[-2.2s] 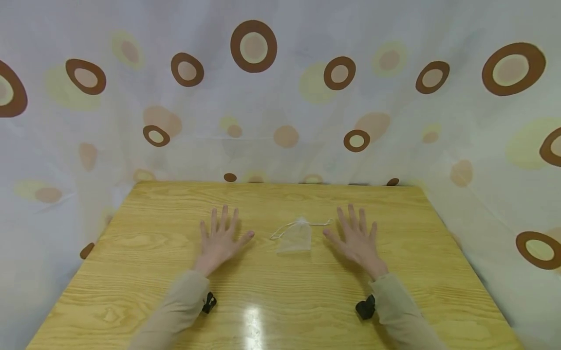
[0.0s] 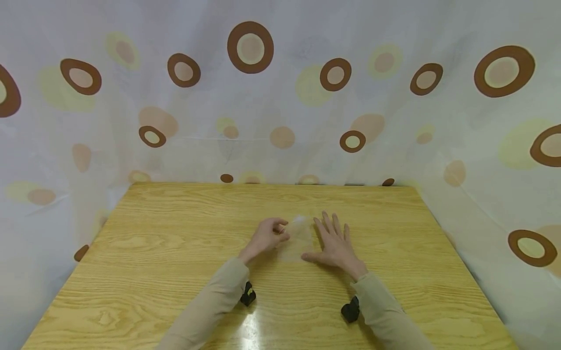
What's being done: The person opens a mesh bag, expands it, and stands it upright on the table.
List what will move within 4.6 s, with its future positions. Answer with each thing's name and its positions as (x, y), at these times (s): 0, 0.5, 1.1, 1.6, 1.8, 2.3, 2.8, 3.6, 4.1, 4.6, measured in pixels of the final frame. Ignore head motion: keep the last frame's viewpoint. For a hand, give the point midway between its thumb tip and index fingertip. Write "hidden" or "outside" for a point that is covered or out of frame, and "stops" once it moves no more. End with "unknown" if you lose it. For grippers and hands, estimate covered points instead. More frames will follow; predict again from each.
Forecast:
translucent white mesh drawstring bag: (296, 241) (291, 247) (288, 253) (288, 254) (289, 255) (284, 255) (284, 254) (287, 257) (287, 255) (293, 257)
right hand: (314, 233) (307, 222) (304, 224) stops

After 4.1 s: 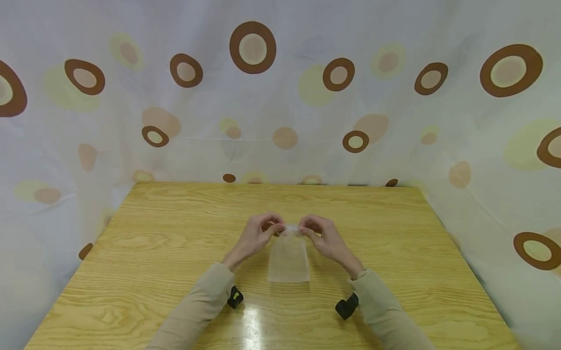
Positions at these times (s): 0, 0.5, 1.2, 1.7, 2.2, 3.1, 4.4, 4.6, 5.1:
translucent white mesh drawstring bag: (288, 256) (295, 257) (290, 258) (295, 260) (287, 256) (279, 263) (290, 256) (288, 254) (297, 258)

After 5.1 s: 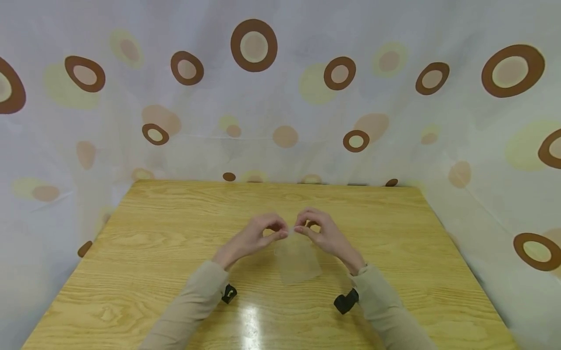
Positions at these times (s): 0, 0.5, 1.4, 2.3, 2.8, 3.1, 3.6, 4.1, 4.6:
translucent white mesh drawstring bag: (296, 257) (281, 262) (282, 266) (278, 264) (280, 265) (290, 261) (280, 261) (283, 261) (278, 262)

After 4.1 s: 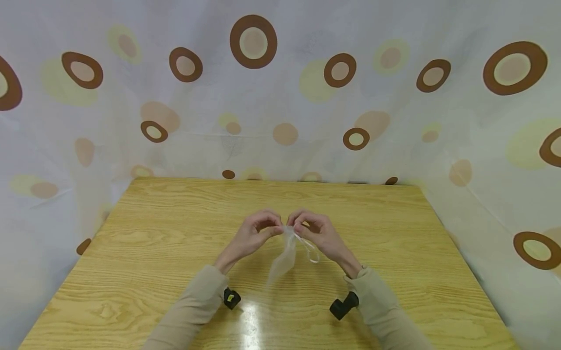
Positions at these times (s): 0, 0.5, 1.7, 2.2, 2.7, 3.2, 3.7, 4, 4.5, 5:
translucent white mesh drawstring bag: (282, 260) (278, 261) (294, 267) (287, 272) (269, 266) (283, 256) (288, 269) (289, 268) (289, 267) (287, 234)
left hand: (289, 228) (289, 228) (286, 230) (285, 232) (286, 232) (283, 235) (277, 241) (281, 240) (282, 237) (271, 221)
right hand: (300, 229) (301, 227) (303, 238) (307, 236) (296, 244) (298, 240) (302, 238) (304, 238) (304, 236) (307, 226)

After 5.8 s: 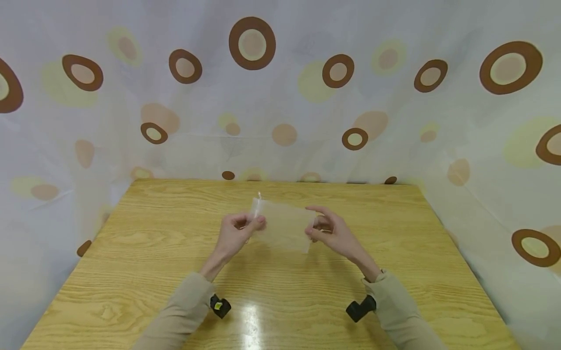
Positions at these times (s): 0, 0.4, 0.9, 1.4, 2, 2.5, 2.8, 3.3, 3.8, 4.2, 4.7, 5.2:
translucent white mesh drawstring bag: (283, 226) (283, 215) (291, 242) (287, 253) (290, 255) (293, 255) (295, 259) (293, 259) (281, 261) (284, 260) (284, 259) (297, 254)
left hand: (271, 221) (269, 216) (282, 220) (290, 228) (290, 226) (290, 224) (293, 230) (288, 233) (288, 228) (292, 229) (288, 227) (296, 234)
right hand: (311, 218) (311, 227) (306, 232) (302, 229) (301, 227) (302, 225) (300, 227) (300, 228) (298, 230) (296, 229) (301, 229) (301, 229)

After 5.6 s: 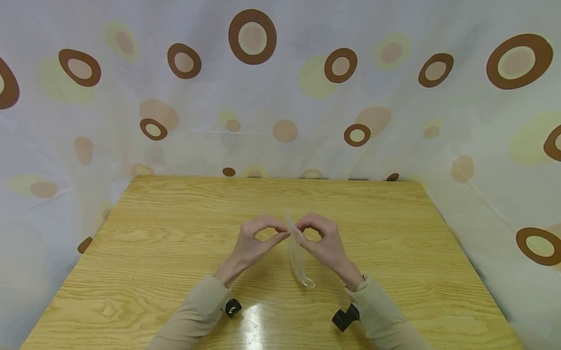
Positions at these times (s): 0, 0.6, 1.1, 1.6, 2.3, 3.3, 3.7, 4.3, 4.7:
translucent white mesh drawstring bag: (297, 253) (300, 251) (285, 254) (284, 251) (301, 254) (283, 257) (277, 253) (285, 253) (287, 257)

